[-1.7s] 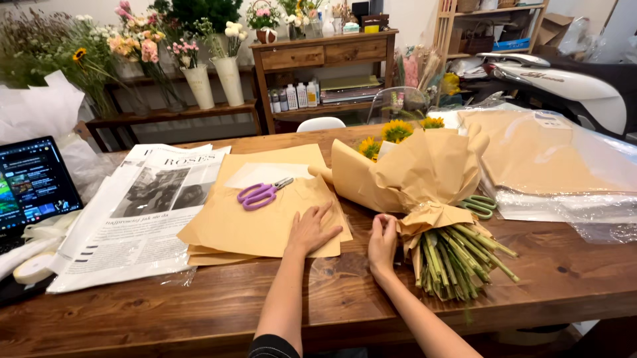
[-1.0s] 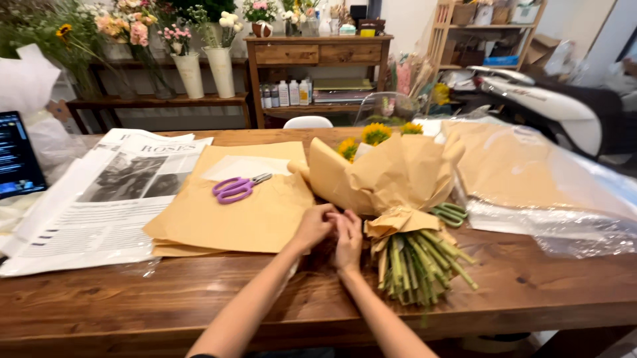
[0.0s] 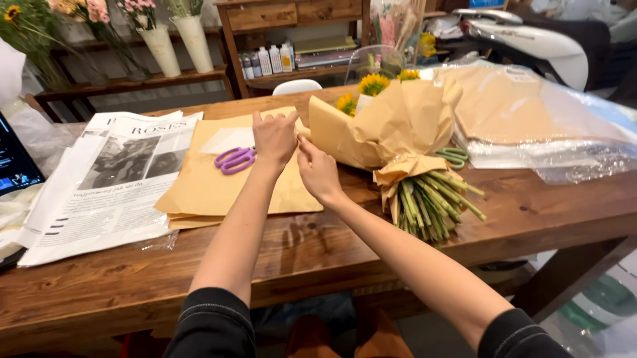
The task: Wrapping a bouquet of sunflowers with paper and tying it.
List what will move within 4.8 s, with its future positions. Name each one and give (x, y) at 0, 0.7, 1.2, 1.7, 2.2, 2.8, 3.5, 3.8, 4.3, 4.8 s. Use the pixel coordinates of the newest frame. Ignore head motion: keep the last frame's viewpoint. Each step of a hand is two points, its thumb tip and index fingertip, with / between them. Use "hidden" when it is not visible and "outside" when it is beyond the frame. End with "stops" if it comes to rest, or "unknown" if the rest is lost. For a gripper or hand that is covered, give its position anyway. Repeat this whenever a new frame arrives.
green-handled scissors: (451, 156) (451, 156) (451, 156) (451, 156) (451, 156) (452, 153) (544, 155) (535, 128) (535, 135) (551, 126)
left hand: (288, 132)/(296, 120) (343, 136)/(341, 135) (390, 131)/(391, 145) (373, 99)/(365, 116) (402, 162)/(404, 160) (406, 165)/(403, 163) (403, 153)/(399, 160) (406, 162)/(403, 159) stops
right hand: (300, 153)/(295, 134) (358, 116)/(336, 117) (387, 122)/(368, 118) (394, 103)/(369, 121) (457, 166)/(454, 155) (452, 172)/(453, 162) (528, 185)/(549, 184) (525, 160)/(532, 164) (493, 168)/(522, 164) (487, 157)/(505, 186)

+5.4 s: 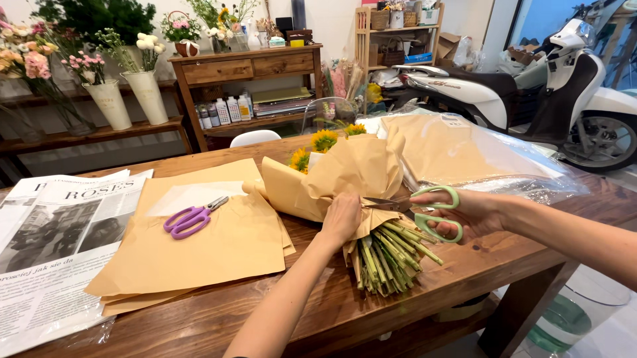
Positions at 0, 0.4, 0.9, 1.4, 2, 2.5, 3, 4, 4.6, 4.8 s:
green-handled scissors: (416, 209) (404, 209) (403, 215) (405, 217) (396, 204) (385, 203) (382, 204) (416, 197) (425, 225) (426, 231)
left hand: (356, 207)/(355, 208) (355, 207)/(354, 207) (355, 205)/(353, 209) (350, 210)/(349, 221) (347, 206)/(349, 212) (347, 209)/(354, 212) (354, 215)/(354, 212) (326, 215)/(327, 215) (330, 229)/(332, 226) (336, 231)/(339, 227)
right hand: (413, 201)/(429, 225) (405, 202)/(423, 225) (406, 212)/(425, 227) (415, 217)/(457, 239) (409, 193)/(449, 215) (404, 194)/(440, 215) (398, 197)/(427, 217) (438, 198)/(457, 218) (436, 230)/(443, 218) (405, 218)/(408, 228)

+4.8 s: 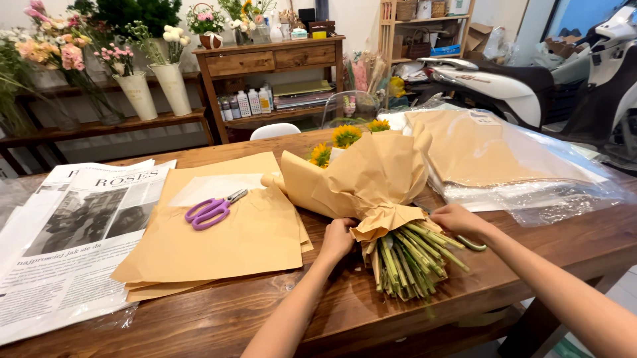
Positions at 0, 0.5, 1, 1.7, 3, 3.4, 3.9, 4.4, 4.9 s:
paper-wrapped sunflower bouquet: (382, 203) (371, 195) (365, 197) (378, 208) (391, 211) stops
green-handled scissors: (462, 237) (510, 237) stops
crumpled kraft paper sheet: (375, 173) (367, 166) (360, 169) (375, 179) (382, 180) (383, 181) (379, 180) (363, 176) (375, 181)
strip of clear tape: hidden hidden hidden hidden (409, 212) (406, 213) (412, 206) (399, 199) (415, 199)
left hand: (357, 229)/(360, 225) (354, 230)/(353, 225) (346, 221)/(346, 216) (387, 218)/(403, 223) (380, 218)/(399, 196) (379, 218)/(399, 197) (397, 212)/(401, 203) (382, 208)/(387, 196) (402, 218)/(390, 219)
right hand: (432, 219)/(435, 229) (414, 231)/(417, 241) (403, 220)/(408, 228) (402, 218)/(409, 224) (429, 204)/(439, 205) (418, 202)/(430, 199) (414, 196)/(429, 185) (413, 194)/(415, 176) (433, 180)/(424, 172)

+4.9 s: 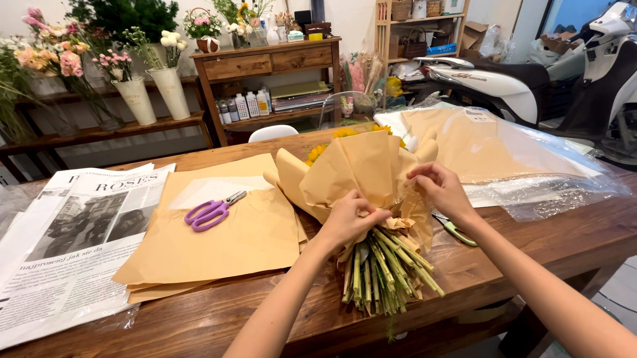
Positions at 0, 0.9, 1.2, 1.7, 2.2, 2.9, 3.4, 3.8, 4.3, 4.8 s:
crumpled kraft paper sheet: (354, 179) (362, 179) (362, 178) (366, 179) (368, 178) (368, 178) (369, 179) (366, 181) stops
strip of clear tape: (400, 197) hidden hidden hidden hidden hidden hidden (424, 186) (464, 167) (494, 161)
left hand: (387, 216)/(376, 218) (377, 217)/(388, 203) (378, 217)/(389, 203) (374, 217)/(385, 203) (384, 220)/(383, 216) (379, 223)/(382, 207) (379, 226)/(383, 211) (383, 214)/(382, 204) (361, 205)/(351, 185) (370, 184)/(370, 186)
right hand: (418, 178)/(408, 170) (390, 208)/(387, 206) (390, 206)/(386, 206) (386, 218)/(390, 208) (391, 209)/(389, 203) (383, 211)/(393, 202) (387, 212)/(402, 209) (427, 177)/(444, 177) (452, 168)/(463, 172) (490, 151)/(502, 153)

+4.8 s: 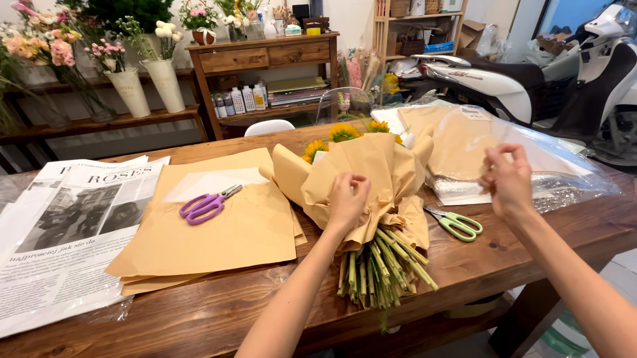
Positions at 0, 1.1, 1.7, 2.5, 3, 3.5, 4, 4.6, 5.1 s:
crumpled kraft paper sheet: (360, 179) (293, 245) (249, 230) (256, 236) (228, 237) (236, 232) (196, 206) (184, 215) (176, 221)
left hand: (367, 180)/(367, 182) (286, 208)/(284, 213) (248, 208)/(258, 215) (268, 233)/(262, 234) (214, 225)/(218, 222) (185, 221)/(179, 222) (137, 212)/(129, 210) (218, 230)/(225, 233) (267, 196)/(273, 222)
right hand: (486, 149)/(498, 151) (293, 208)/(294, 221) (283, 215)/(277, 193) (283, 243)/(286, 224) (273, 236)/(293, 252) (315, 214)/(321, 222) (289, 201)/(305, 205) (224, 225)/(236, 239) (269, 211)/(264, 217)

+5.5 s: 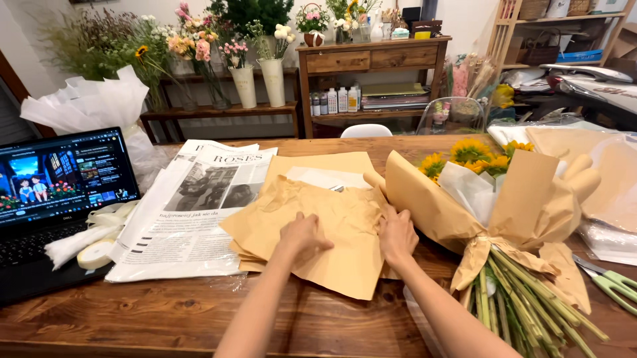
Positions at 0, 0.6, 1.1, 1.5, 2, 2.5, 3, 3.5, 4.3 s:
purple-handled scissors: (336, 188) (336, 188) (336, 188) (332, 189) (328, 184) (311, 170) (312, 218) stops
crumpled kraft paper sheet: (314, 234) (317, 219) (326, 216) (331, 214) (327, 214) (331, 220) (323, 233) stops
left hand: (331, 247)/(316, 222) (342, 227)/(316, 217) (318, 185)/(319, 186) (319, 192)/(317, 186) (318, 193)/(317, 184) (325, 178)/(327, 170) (313, 199)/(314, 192) (411, 201)/(403, 194) (486, 127)/(463, 118)
right hand: (382, 219)/(385, 208) (343, 221)/(342, 209) (340, 233)/(347, 219) (341, 237)/(345, 221) (342, 237)/(344, 218) (344, 237)/(345, 218) (370, 206)/(364, 220) (399, 208)/(389, 199) (487, 182)/(472, 170)

